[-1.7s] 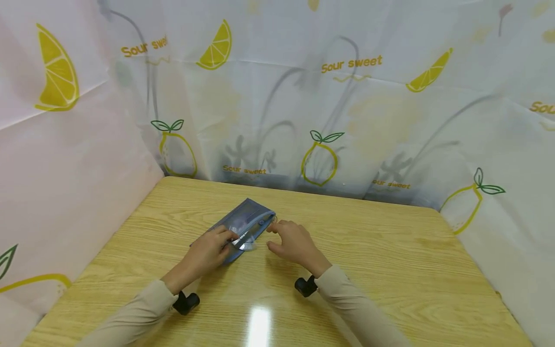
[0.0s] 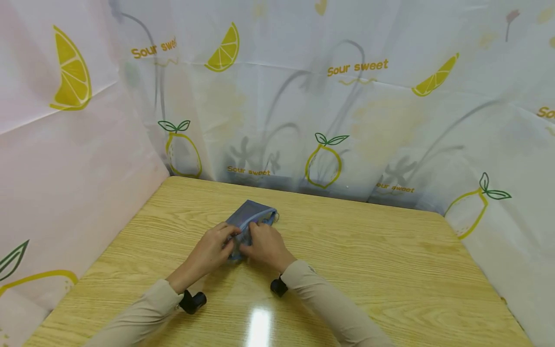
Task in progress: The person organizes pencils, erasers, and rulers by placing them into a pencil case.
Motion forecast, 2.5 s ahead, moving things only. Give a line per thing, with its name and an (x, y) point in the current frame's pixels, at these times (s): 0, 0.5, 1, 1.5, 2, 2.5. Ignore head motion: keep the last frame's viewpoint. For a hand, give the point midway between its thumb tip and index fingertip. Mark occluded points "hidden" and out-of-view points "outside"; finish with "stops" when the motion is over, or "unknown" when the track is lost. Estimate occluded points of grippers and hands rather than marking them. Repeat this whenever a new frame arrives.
clear plastic ruler set: (242, 238) (238, 238) (236, 238) (237, 238) (238, 237) (234, 229)
left hand: (232, 238) (232, 236) (231, 235) (232, 235) (235, 240) (241, 250)
right hand: (240, 242) (234, 238) (230, 244) (235, 240) (250, 236) (276, 239)

